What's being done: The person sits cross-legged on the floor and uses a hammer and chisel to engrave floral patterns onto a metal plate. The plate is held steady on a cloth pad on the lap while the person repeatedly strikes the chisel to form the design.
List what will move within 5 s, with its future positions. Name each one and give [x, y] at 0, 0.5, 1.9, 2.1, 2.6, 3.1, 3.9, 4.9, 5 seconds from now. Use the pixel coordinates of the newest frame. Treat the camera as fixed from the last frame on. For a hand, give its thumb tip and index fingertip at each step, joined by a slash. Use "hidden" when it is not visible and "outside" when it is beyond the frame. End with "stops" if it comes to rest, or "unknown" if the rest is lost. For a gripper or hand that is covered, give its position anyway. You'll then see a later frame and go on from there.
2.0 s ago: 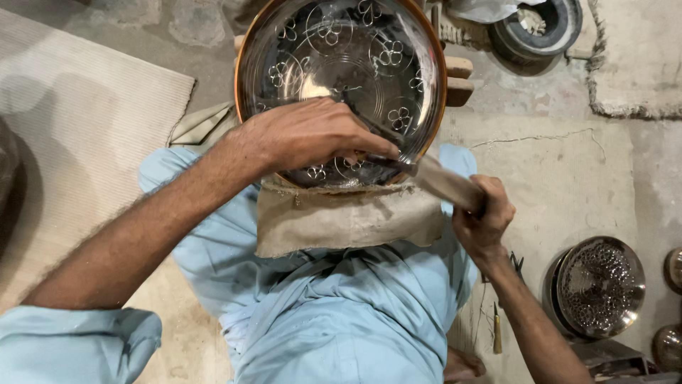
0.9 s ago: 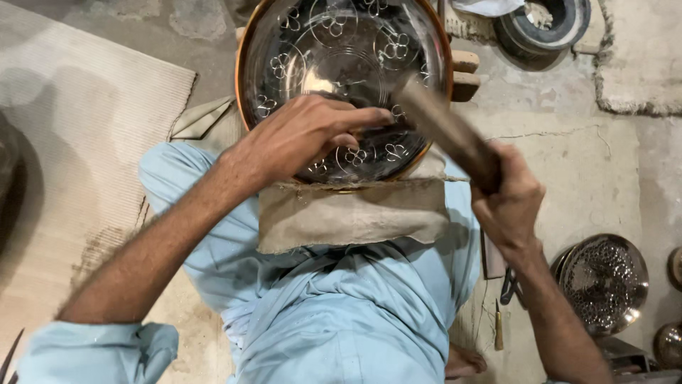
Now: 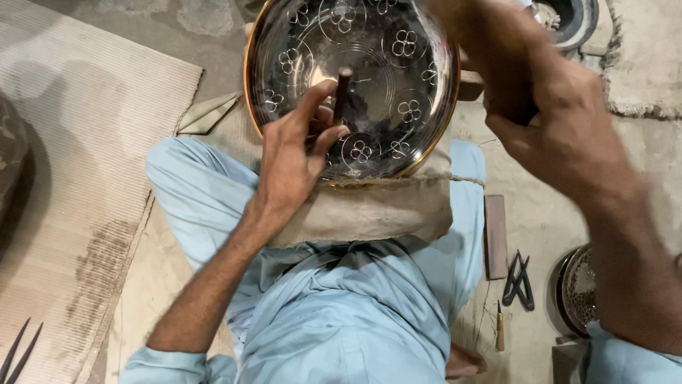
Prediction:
wooden mallet stick: [492, 53] [445, 64] [452, 138] [486, 191] [448, 176] [467, 136] [444, 44] [459, 84] [473, 85]
dark metal chisel: [341, 98] [332, 100] [386, 131] [388, 141] [389, 162] [381, 133] [326, 104] [365, 111] [367, 112]
left hand: [342, 128]/[338, 90] [344, 129]/[331, 88] [357, 149]/[391, 117] [357, 148]/[397, 129] [357, 141]/[396, 147] [346, 140]/[385, 119] [331, 138]/[320, 91] [348, 143]/[359, 97] [349, 142]/[361, 99]
right hand: [482, 101]/[498, 1] [508, 109]/[492, 68] [480, 187]/[485, 158] [468, 195]/[476, 176] [464, 195]/[469, 182] [482, 180]/[492, 155] [483, 75]/[462, 27] [509, 146]/[506, 83] [513, 143]/[522, 86]

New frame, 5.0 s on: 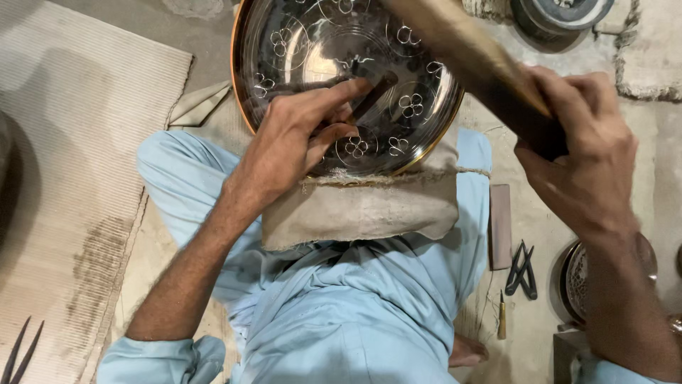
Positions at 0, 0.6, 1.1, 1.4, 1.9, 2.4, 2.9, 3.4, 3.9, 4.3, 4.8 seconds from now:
wooden mallet stick: [485, 69] [533, 77] [542, 92] [454, 135] [457, 158] [478, 141] [535, 79] [505, 54] [486, 41] [480, 65] [452, 95]
dark metal chisel: [371, 99] [371, 104] [381, 116] [382, 127] [386, 142] [375, 125] [362, 113] [327, 97] [300, 107] [353, 97] [360, 106]
left hand: [352, 131]/[365, 84] [353, 133]/[373, 85] [349, 140]/[378, 95] [334, 142]/[385, 110] [353, 132]/[395, 125] [346, 149]/[378, 107] [342, 142]/[360, 94] [328, 133]/[321, 82] [323, 133]/[298, 95] [343, 131]/[346, 80] [347, 138]/[356, 84]
right hand: [525, 131]/[538, 71] [509, 137]/[532, 78] [490, 159]/[516, 127] [482, 187]/[491, 158] [475, 202]/[483, 179] [488, 185]/[499, 158] [495, 139]/[528, 96] [483, 88]/[487, 19] [495, 73]/[463, 7] [513, 120]/[514, 39] [522, 150]/[510, 82]

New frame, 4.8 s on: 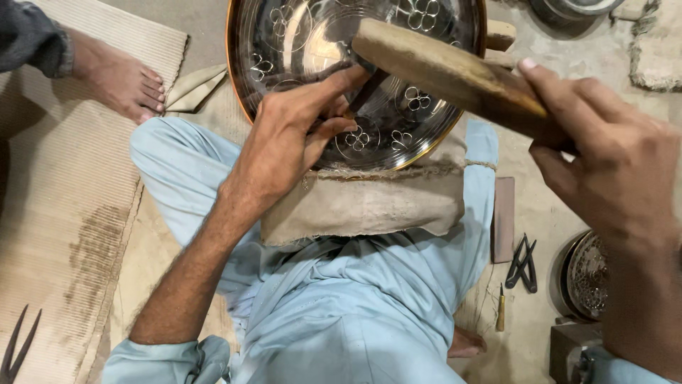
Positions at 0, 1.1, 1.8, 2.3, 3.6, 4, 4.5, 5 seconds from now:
wooden mallet stick: [464, 83] [531, 85] [573, 142] [459, 196] [469, 44] [440, 50] [412, 44] [468, 43]
dark metal chisel: [365, 93] [372, 102] [384, 130] [387, 149] [347, 94] [337, 89] [316, 91] [342, 90]
left hand: [351, 127]/[363, 69] [352, 132]/[368, 79] [345, 145]/[399, 108] [353, 137]/[398, 131] [337, 129]/[340, 76] [330, 124]/[327, 79] [332, 127]/[307, 82] [349, 129]/[331, 73]
right hand: [534, 144]/[528, 70] [504, 146]/[530, 102] [495, 205]/[525, 177] [469, 241]/[487, 205] [537, 111]/[533, 23] [530, 98]/[490, 33] [506, 64]/[462, 5] [530, 89]/[502, 17]

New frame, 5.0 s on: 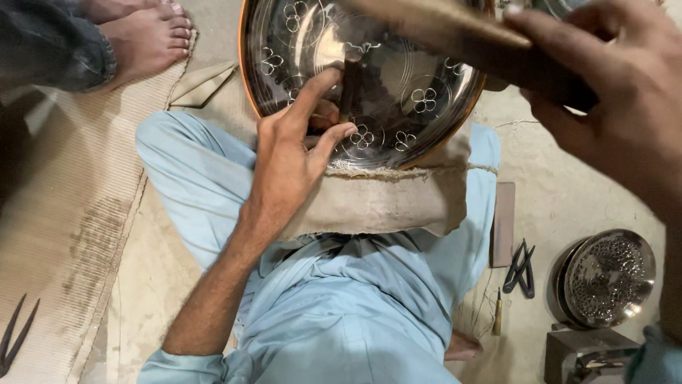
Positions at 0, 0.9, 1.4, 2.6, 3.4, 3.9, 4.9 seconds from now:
wooden mallet stick: [480, 45] [508, 54] [460, 70] [472, 200] [474, 161] [486, 117] [456, 36]
dark metal chisel: [348, 90] [349, 93] [354, 96] [405, 151] [390, 126] [374, 114] [315, 96]
left hand: [354, 130]/[338, 73] [350, 132]/[343, 78] [351, 131]/[348, 80] [364, 141]/[415, 126] [348, 152]/[394, 108] [348, 141]/[372, 91] [330, 135]/[307, 81]
right hand: [541, 94]/[517, 19] [544, 100]/[535, 8] [541, 126]/[512, 55] [478, 251]/[500, 210] [501, 223]/[524, 181] [518, 177]/[537, 119] [522, 71]/[495, 36]

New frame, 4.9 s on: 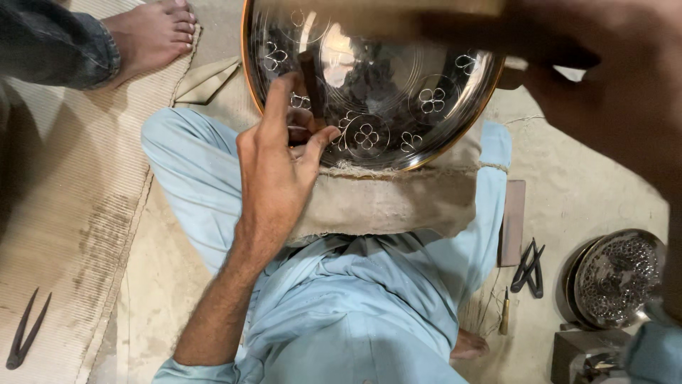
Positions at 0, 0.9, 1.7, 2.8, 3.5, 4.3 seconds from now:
wooden mallet stick: [458, 23] [545, 59] [548, 101] [511, 166] [473, 96] [459, 52]
dark metal chisel: [313, 89] [350, 88] [376, 105] [376, 103] [365, 98] [323, 86]
left hand: [330, 128]/[305, 74] [350, 134]/[342, 74] [360, 139]/[373, 83] [359, 143]/[376, 82] [352, 137]/[362, 80] [343, 124]/[322, 69]
right hand: [527, 60]/[499, 23] [546, 116]/[558, 21] [515, 160]/[547, 106] [509, 228]/[537, 186] [540, 145]/[540, 94] [560, 87]/[520, 19]

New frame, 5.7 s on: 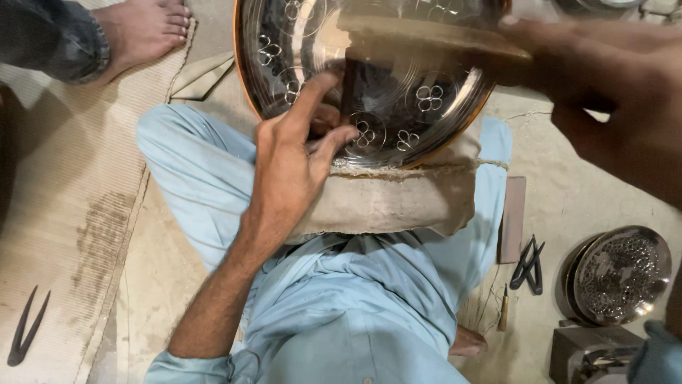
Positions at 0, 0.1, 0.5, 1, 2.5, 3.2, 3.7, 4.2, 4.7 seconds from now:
wooden mallet stick: [458, 48] [482, 38] [474, 92] [491, 161] [418, 55] [474, 31] [461, 63] [488, 128] [607, 137]
dark metal chisel: [348, 91] [349, 92] [375, 102] [401, 129] [327, 108] [329, 121] [356, 114] [384, 122] [369, 78]
left hand: [354, 131]/[340, 81] [354, 135]/[340, 84] [365, 139]/[370, 83] [360, 154]/[403, 114] [339, 141]/[321, 97] [348, 145]/[318, 106] [361, 145]/[350, 92] [369, 156]/[384, 107] [368, 116]/[359, 59]
right hand: [550, 89]/[522, 34] [554, 92]/[543, 47] [543, 165]/[536, 90] [512, 216]/[534, 170] [524, 73]/[487, 27] [521, 69]/[511, 28] [536, 109]/[514, 58] [544, 177]/[541, 132] [484, 181]/[506, 150]

